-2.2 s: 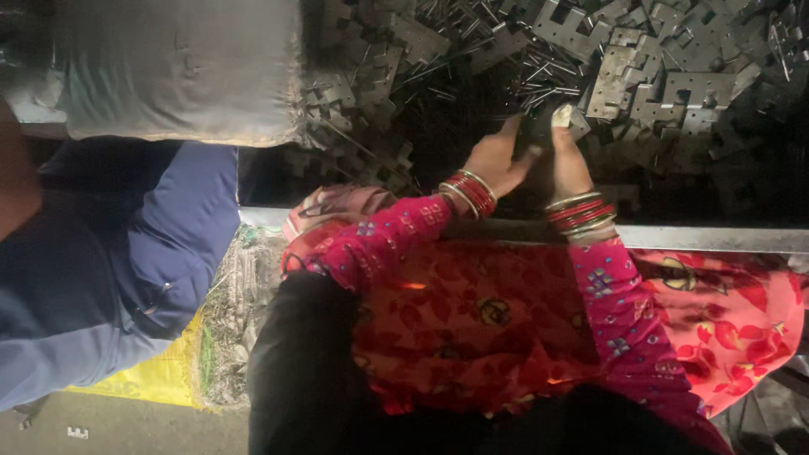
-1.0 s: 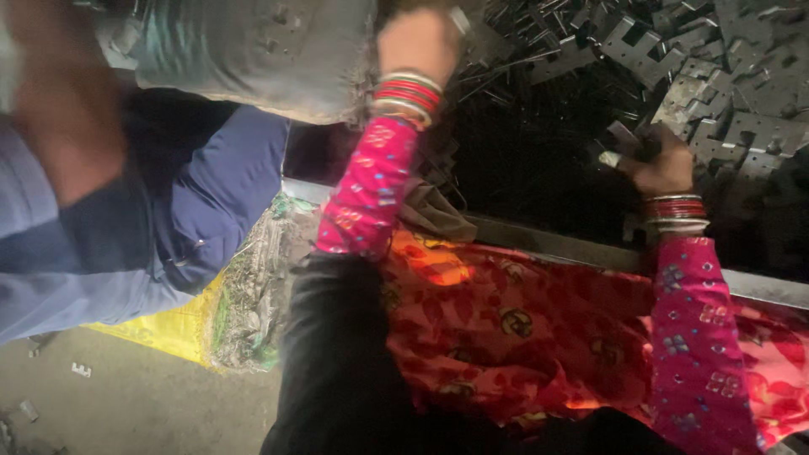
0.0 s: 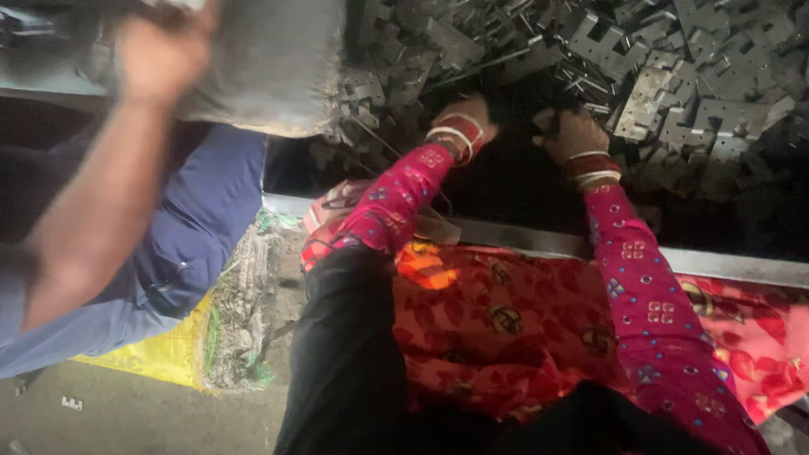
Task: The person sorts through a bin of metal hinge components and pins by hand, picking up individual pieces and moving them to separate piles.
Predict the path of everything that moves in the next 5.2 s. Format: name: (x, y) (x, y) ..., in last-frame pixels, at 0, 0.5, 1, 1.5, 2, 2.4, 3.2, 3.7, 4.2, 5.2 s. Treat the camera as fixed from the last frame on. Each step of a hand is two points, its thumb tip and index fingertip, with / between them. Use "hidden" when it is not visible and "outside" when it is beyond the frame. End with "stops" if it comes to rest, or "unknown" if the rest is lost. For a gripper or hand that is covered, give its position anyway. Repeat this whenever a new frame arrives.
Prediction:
steel butt hinge: hidden (526, 72) (523, 47) (538, 63) (548, 81) (440, 66) (254, 40) stops
steel butt hinge: hidden hidden hidden hidden hidden hidden hidden hidden (513, 153) (574, 104)
thin steel hinge pin: hidden hidden hidden hidden hidden hidden (718, 160) (683, 130) (654, 106) hidden
left hand: (484, 133)/(479, 128) (519, 91)/(511, 77) (503, 53)/(509, 27) (525, 61)/(531, 53) (529, 105)/(529, 71) (270, 19)/(270, 32) (443, 152)/(432, 150) (468, 118)/(465, 115) (492, 131)/(488, 122) (573, 120)/(570, 79)
right hand: (535, 139)/(564, 122) (610, 137)/(619, 131) (543, 162)/(547, 143) (682, 134)/(669, 124) (584, 158)/(601, 144) (653, 151)/(707, 153) outside/(765, 123) (595, 129)/(614, 129) (707, 123)/(738, 121) (619, 154)/(603, 149)

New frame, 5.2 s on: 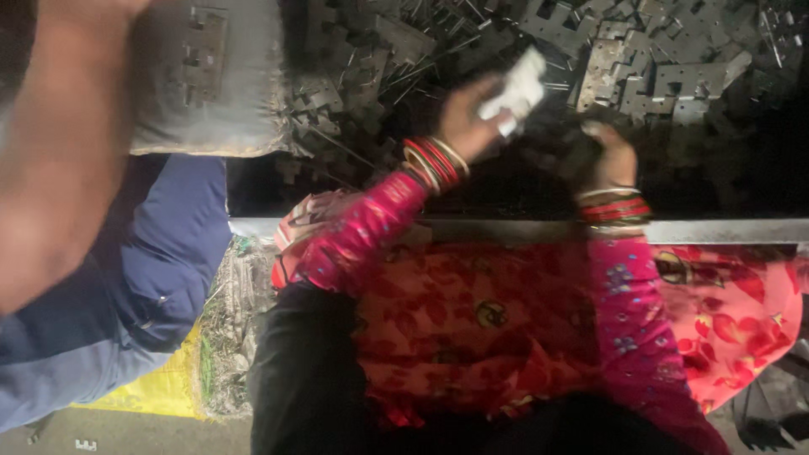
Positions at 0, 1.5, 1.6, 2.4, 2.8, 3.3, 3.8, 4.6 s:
steel butt hinge: (516, 91) (136, 80) (136, 80) hidden hidden hidden hidden hidden
steel butt hinge: hidden (478, 153) (482, 145) (453, 59) (504, 93) (328, 83) (185, 75) (185, 75)
left hand: (520, 106)/(513, 65) (469, 144)/(469, 131) (470, 156)/(466, 143) (447, 44)/(453, 26) (517, 111)/(509, 72) (274, 41)/(274, 56) (409, 71)/(405, 75) (414, 77)/(414, 81)
right hand: (577, 132)/(562, 129) (663, 87)/(618, 102) (562, 112)/(564, 124) (505, 174)/(498, 154) (592, 120)/(564, 123) (551, 188)/(561, 137) (562, 186)/(560, 137) (466, 173)/(471, 149)

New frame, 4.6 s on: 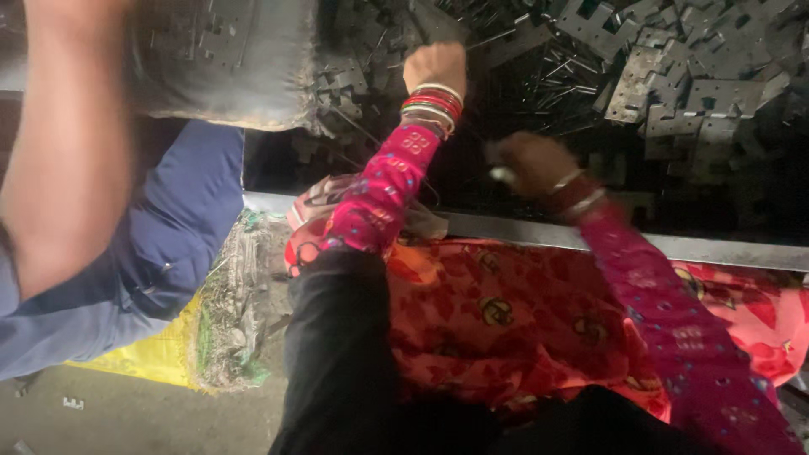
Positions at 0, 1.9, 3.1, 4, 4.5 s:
steel butt hinge: hidden hidden hidden (519, 55) (571, 149)
left hand: (451, 62)/(449, 67) (443, 27)/(438, 27) (467, 129)/(466, 121) (511, 71)/(503, 50) (562, 148)/(571, 126)
right hand: (496, 166)/(503, 142) (580, 170)/(595, 155) (567, 150)/(571, 143) (593, 128)/(627, 99) (613, 125)/(633, 86)

